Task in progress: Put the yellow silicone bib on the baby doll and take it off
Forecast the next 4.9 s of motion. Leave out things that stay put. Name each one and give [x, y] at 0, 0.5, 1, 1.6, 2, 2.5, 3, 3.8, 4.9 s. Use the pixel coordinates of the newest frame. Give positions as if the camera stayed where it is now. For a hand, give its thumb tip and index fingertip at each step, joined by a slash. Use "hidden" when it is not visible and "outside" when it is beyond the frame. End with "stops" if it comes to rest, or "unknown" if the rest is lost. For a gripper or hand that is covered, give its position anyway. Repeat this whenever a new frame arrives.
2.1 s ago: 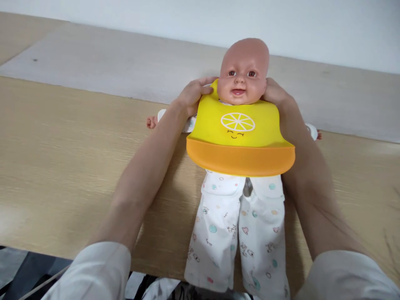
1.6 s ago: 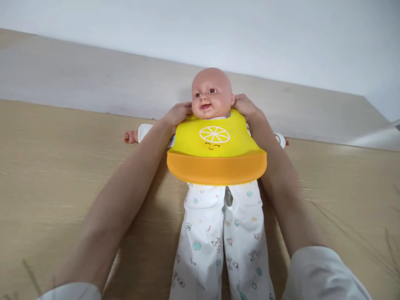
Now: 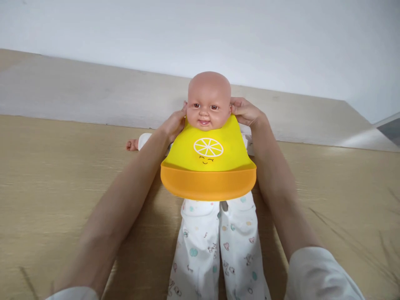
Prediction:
left hand: [191, 103]/[202, 108] [192, 102]/[201, 103] [189, 100]/[201, 108] [187, 96]/[200, 104] [180, 88]/[196, 102] [190, 99]/[192, 110] [168, 137]/[179, 126] [193, 193]/[191, 164] unknown
right hand: [231, 109]/[217, 105] [232, 109]/[217, 105] [227, 109]/[223, 111] [226, 109]/[224, 113] [222, 111]/[221, 111] [220, 118]/[220, 115] [239, 143]/[231, 132] [258, 179]/[251, 161] [253, 158]/[250, 160]

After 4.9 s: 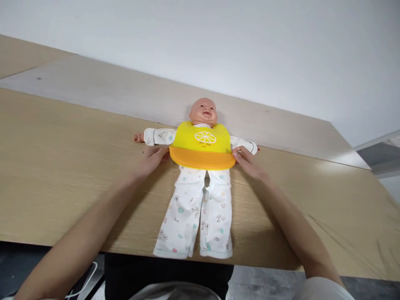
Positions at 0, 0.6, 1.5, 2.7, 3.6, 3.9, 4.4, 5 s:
right hand: [233, 152]/[233, 155] [227, 155]/[228, 149] [226, 155]/[229, 145] [227, 153]/[226, 152] [155, 234]/[159, 210] [162, 232]/[161, 221] [167, 225]/[168, 221] [164, 217]/[166, 221]

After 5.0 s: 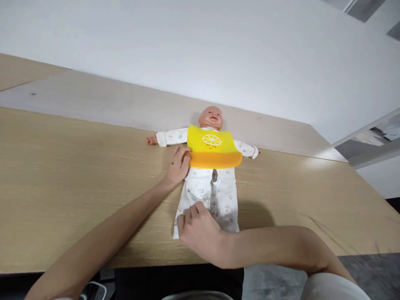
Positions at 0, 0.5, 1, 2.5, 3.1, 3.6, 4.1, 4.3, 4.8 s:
left hand: [188, 154]/[192, 154] [187, 154]/[192, 154] [187, 155]/[191, 154] [203, 165]/[194, 153] [204, 164]/[196, 149] [203, 163]/[197, 150] [203, 164]/[196, 160] [203, 164]/[197, 160] [194, 163]/[192, 154]
right hand: [186, 223]/[189, 226] [180, 226]/[183, 221] [193, 213]/[207, 207] [224, 167]/[230, 158] [223, 166]/[232, 164] [222, 164]/[228, 164] [222, 166]/[226, 166] [222, 166]/[226, 164] [225, 164]/[229, 161]

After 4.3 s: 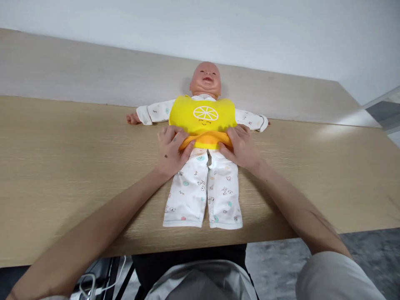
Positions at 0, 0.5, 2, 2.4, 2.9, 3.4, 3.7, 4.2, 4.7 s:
left hand: [195, 143]/[188, 139] [185, 142]/[181, 131] [198, 151]/[182, 138] [193, 147]/[182, 141] [188, 144]/[181, 142] [186, 142]/[177, 138] stops
right hand: [219, 144]/[225, 142] [224, 141]/[228, 137] [216, 153]/[227, 137] [218, 146]/[228, 140] [223, 142]/[229, 143] [224, 142]/[230, 142] [225, 141]/[234, 141] [226, 140]/[235, 139] [226, 140]/[232, 136]

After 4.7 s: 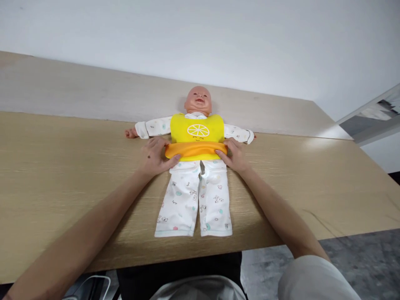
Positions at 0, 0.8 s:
right hand: [217, 151]/[222, 149] [224, 143]/[221, 146]

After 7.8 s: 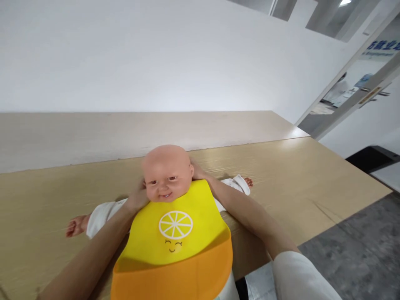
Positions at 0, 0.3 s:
baby doll in white pajamas: [178, 275] [183, 283]
left hand: [167, 186]/[161, 184] [165, 180]/[163, 175]
right hand: [176, 166]/[176, 165] [183, 154]/[185, 159]

